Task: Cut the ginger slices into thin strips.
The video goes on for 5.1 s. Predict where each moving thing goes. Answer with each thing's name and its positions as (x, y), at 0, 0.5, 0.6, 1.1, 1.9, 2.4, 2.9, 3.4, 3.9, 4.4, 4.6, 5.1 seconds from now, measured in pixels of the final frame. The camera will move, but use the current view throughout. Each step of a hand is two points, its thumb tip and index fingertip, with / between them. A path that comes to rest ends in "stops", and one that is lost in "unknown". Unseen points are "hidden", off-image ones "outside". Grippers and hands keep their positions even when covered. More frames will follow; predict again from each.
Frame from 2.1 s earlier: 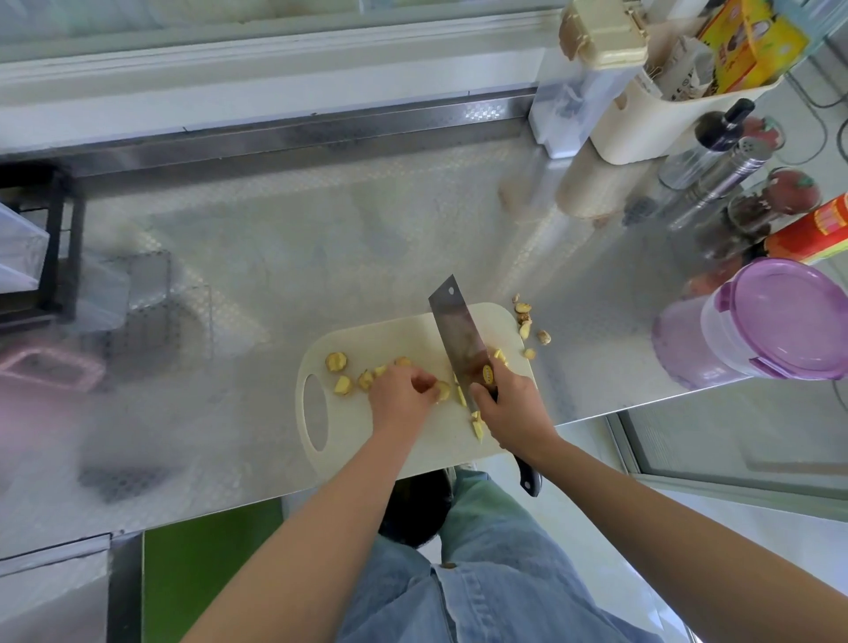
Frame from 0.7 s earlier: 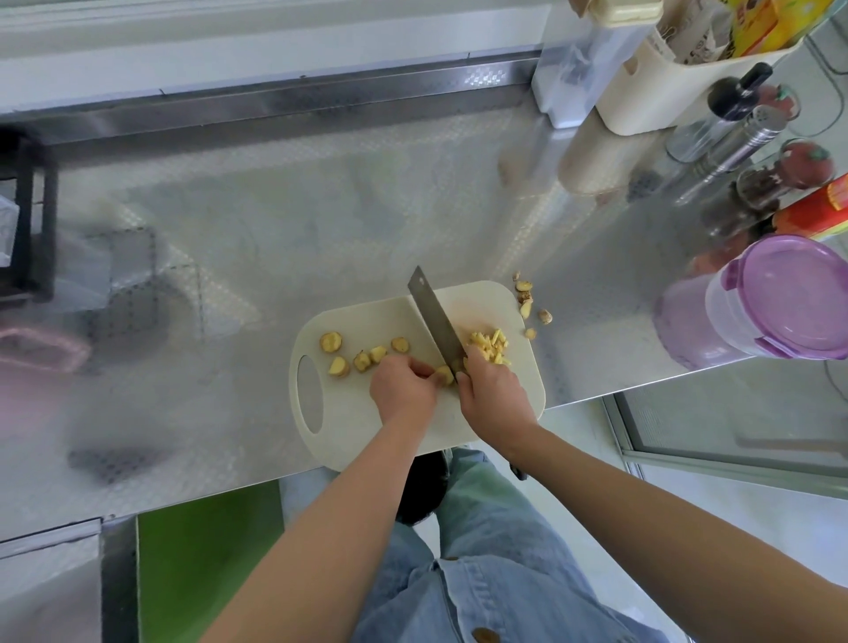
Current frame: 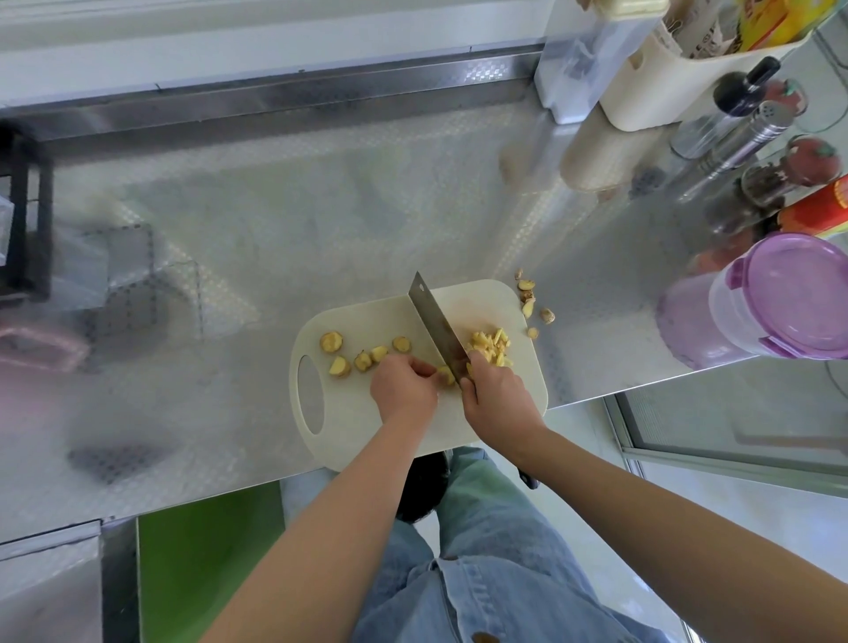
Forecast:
cleaver with black handle: (443, 333) (446, 329) (447, 332) (446, 323) (438, 330) (441, 334) (441, 321) (439, 335) (438, 318) (433, 323) (435, 312) (436, 334)
right hand: (467, 376)/(472, 379) (471, 369)/(472, 361) (470, 372)/(474, 372) (464, 368)/(467, 357) (460, 374)/(463, 368) (465, 375)/(469, 368) (460, 366)/(465, 369) (459, 381)/(465, 375) (459, 362)/(461, 361) (452, 368)/(456, 370) (455, 355)/(458, 357) (455, 381)/(458, 372)

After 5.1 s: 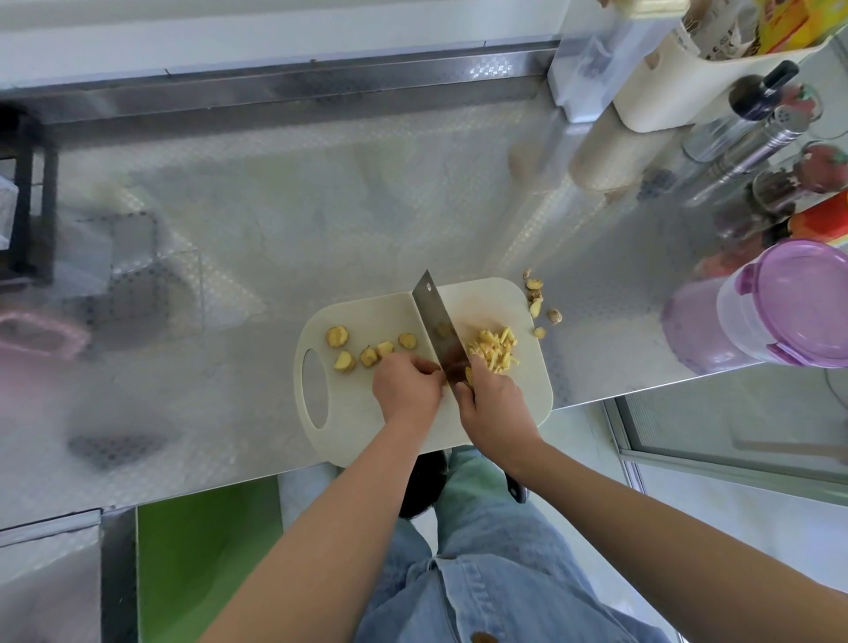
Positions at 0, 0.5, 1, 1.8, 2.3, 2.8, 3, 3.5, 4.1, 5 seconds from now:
cleaver with black handle: (443, 331) (453, 313) (455, 323) (449, 336) (443, 344) (440, 329) (440, 338) (446, 321) (432, 336) (433, 337)
ginger slice: (408, 341) (408, 341) (408, 340) (442, 378) stops
left hand: (441, 374)/(444, 371) (432, 370)/(440, 371) (397, 330)/(389, 324) (438, 373)/(434, 373) stops
right hand: (461, 379)/(464, 370) (468, 358)/(470, 345) (470, 365)/(473, 353) (471, 377)/(476, 372) (469, 386)/(473, 388) (466, 372)/(471, 373) (465, 380)/(469, 381) (463, 365)/(467, 365) (456, 381)/(461, 380) (454, 384)/(459, 379)

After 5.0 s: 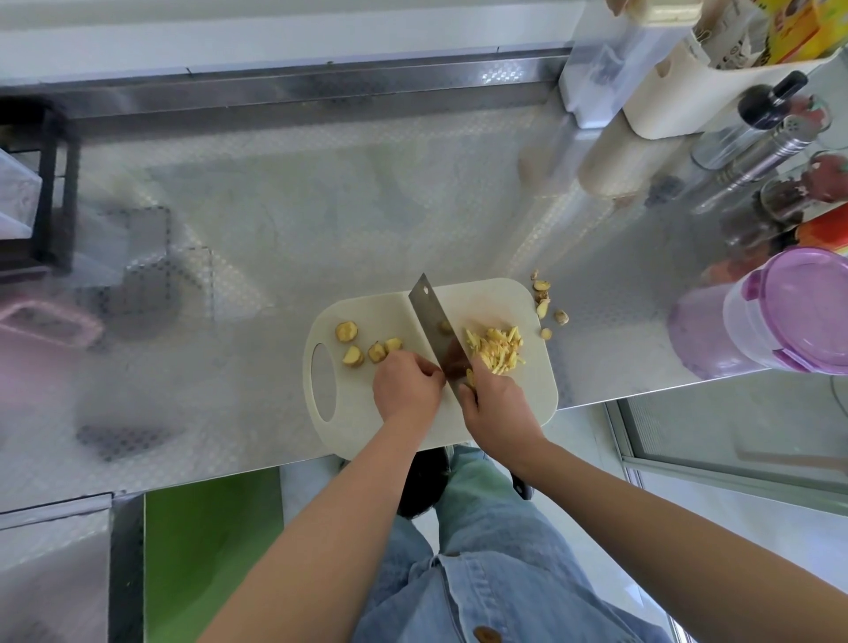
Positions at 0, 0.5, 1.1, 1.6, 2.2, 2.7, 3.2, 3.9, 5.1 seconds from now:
cleaver with black handle: (441, 334) (446, 314) (468, 327) (457, 324) (453, 337) (443, 339) (439, 319) (434, 333) (437, 327)
ginger slice: (394, 345) (394, 345) (394, 345) (396, 345) (444, 372) stops
left hand: (439, 372)/(441, 371) (438, 371)/(439, 372) (396, 351)/(399, 358) (395, 337)/(386, 338) (444, 367)/(435, 367) (441, 369)/(438, 370) stops
right hand: (461, 381)/(466, 377) (461, 356)/(462, 347) (477, 364)/(482, 348) (475, 361)/(480, 363) (476, 376)/(481, 369) (473, 378)/(479, 380) (461, 362)/(462, 350) (460, 375)/(464, 372) (460, 371)/(463, 367)

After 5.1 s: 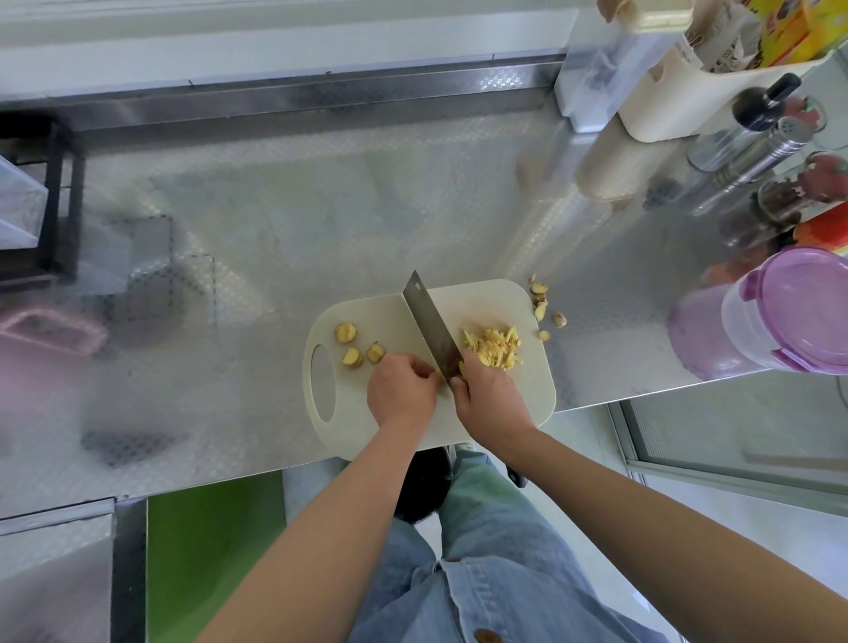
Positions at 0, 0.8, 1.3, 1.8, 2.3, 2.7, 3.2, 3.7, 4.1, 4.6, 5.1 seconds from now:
left hand: (435, 372)/(436, 369) (439, 371)/(437, 370) (438, 373)/(437, 372) (436, 374)/(436, 372) (436, 372)/(434, 369) (437, 372)/(435, 370) (435, 374)/(434, 371) (431, 373)/(432, 375) (430, 376)/(433, 375) (421, 373)/(425, 371) (381, 352)/(378, 353)
right hand: (458, 374)/(461, 370) (465, 378)/(467, 375) (457, 371)/(461, 365) (456, 368)/(458, 361) (453, 355)/(458, 351) (455, 373)/(462, 370) (453, 362)/(458, 353) (456, 375)/(459, 370) (449, 374)/(458, 377) (451, 367)/(457, 361) (453, 369)/(456, 364)

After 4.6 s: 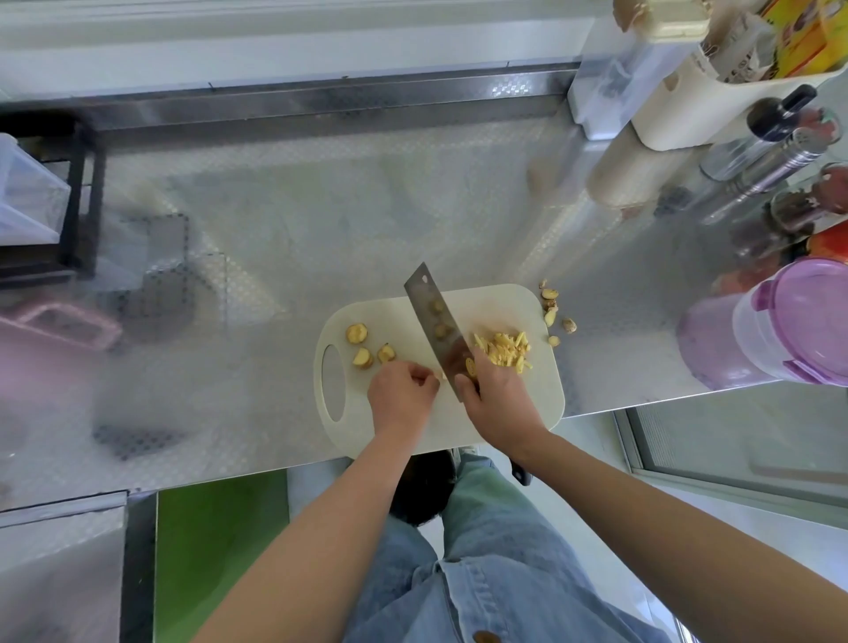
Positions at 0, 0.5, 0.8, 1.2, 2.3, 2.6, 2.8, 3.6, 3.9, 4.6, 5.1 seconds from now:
cleaver with black handle: (440, 329) (440, 332) (465, 321) (453, 326) (450, 323) (445, 340) (435, 348) (449, 346) (450, 344) (449, 346) (445, 339)
ginger slice: (387, 354) (389, 352) (378, 348) (371, 352) (419, 359) (428, 369) (431, 371) (445, 373) stops
left hand: (431, 375)/(434, 373) (392, 353)/(389, 354) (382, 342)/(374, 345) (378, 344)/(380, 344) (433, 354)/(428, 353) (432, 363)/(416, 359) (428, 365)/(422, 362) (440, 369)/(442, 366) stops
right hand: (461, 370)/(467, 364) (463, 372)/(466, 368) (482, 357)/(485, 358) (474, 363)/(482, 371) (476, 362)/(485, 370) (477, 374)/(483, 380) (469, 383)/(479, 389) (481, 382)/(487, 389) (479, 379)/(487, 388) (481, 384)/(486, 389) (476, 375)/(481, 379)

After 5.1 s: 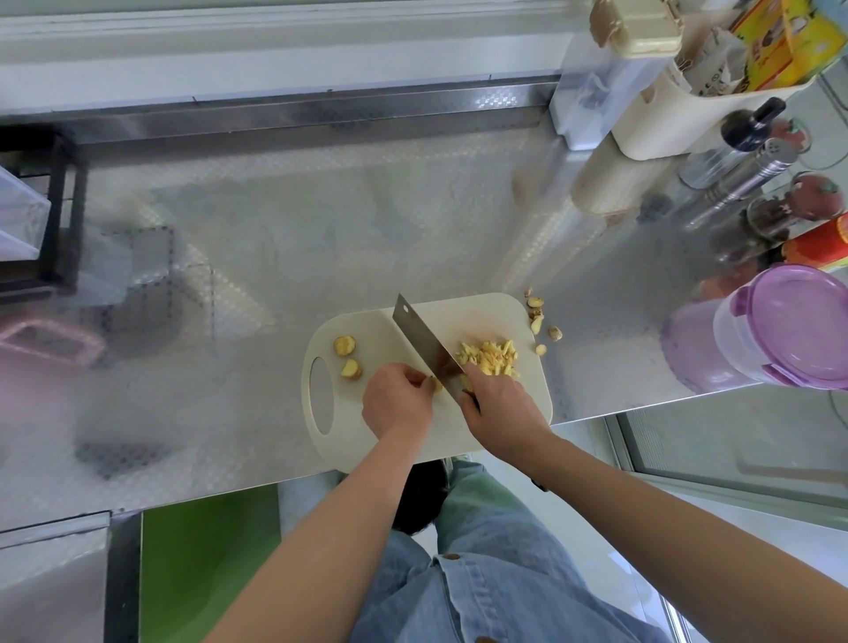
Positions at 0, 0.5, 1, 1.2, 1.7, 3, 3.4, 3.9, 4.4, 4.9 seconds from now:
cleaver with black handle: (432, 350) (431, 332) (426, 346) (422, 339) (427, 345) (422, 340) (431, 332) (428, 343) (421, 332) (426, 335)
right hand: (463, 385)/(468, 389) (454, 372)/(458, 369) (455, 385)/(458, 384) (450, 380)/(455, 378) (454, 383)/(459, 383) (446, 385)/(452, 386) (451, 374)/(453, 368) (453, 386)/(455, 380) (443, 376)/(450, 378) (446, 380)/(449, 373)

